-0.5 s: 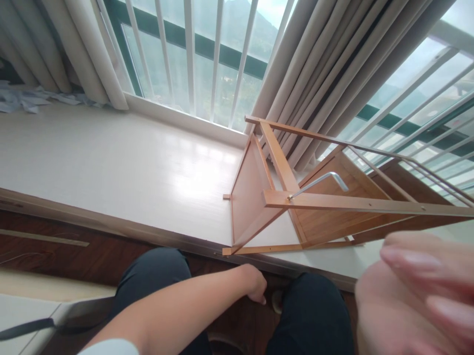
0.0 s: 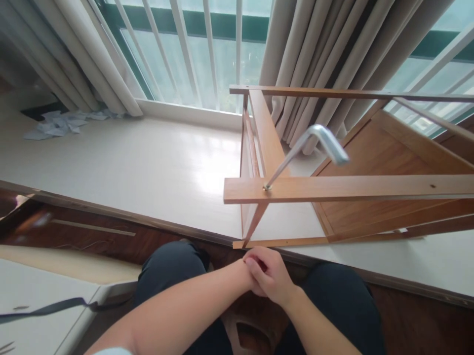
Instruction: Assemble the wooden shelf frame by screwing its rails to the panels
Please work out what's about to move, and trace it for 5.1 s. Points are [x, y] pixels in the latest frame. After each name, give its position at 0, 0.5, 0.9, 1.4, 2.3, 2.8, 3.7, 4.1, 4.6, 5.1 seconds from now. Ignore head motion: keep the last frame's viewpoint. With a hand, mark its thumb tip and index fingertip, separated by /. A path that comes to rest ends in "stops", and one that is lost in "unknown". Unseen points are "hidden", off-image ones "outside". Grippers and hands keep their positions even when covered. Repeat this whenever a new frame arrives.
silver L-shaped hex key: [304, 144] [304, 144] [304, 144] [304, 144] [304, 144] [227, 161] [229, 160] [235, 162] [236, 161] [238, 158]
right hand: [251, 260]/[247, 265] [246, 258]/[246, 262] [238, 278]/[242, 282] [283, 348]/[277, 341] unknown

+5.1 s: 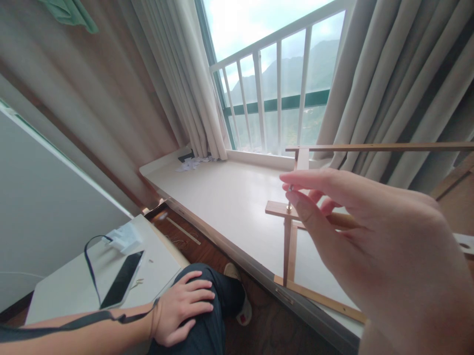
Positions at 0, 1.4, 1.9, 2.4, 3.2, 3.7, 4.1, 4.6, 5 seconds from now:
right hand: [302, 199]/[286, 191] [297, 197]/[288, 188] [294, 194]/[287, 192] [292, 194]/[288, 190] [297, 189]/[288, 188] [299, 189]/[293, 192] [298, 193]/[294, 182] [303, 191]/[292, 180] [302, 198]/[291, 190]

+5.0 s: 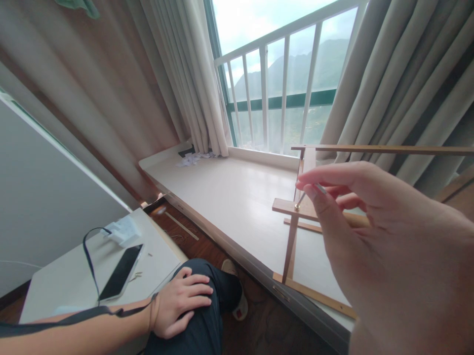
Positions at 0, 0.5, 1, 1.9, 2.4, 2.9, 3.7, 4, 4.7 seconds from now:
right hand: [317, 195]/[304, 187] [322, 194]/[303, 188] [311, 196]/[299, 195] [326, 207]/[293, 186] [327, 204]/[295, 188] [323, 199]/[295, 186] [309, 194]/[297, 190] [309, 196]/[300, 189] [302, 196]/[301, 189]

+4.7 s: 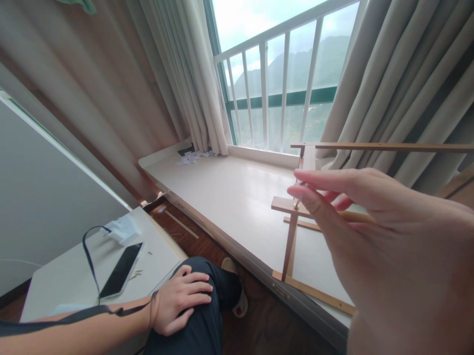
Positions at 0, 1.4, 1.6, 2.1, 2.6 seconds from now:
right hand: [301, 194]/[301, 187] [304, 188]/[307, 194] [312, 186]/[315, 196] [313, 185]/[309, 193] [316, 180]/[312, 189]

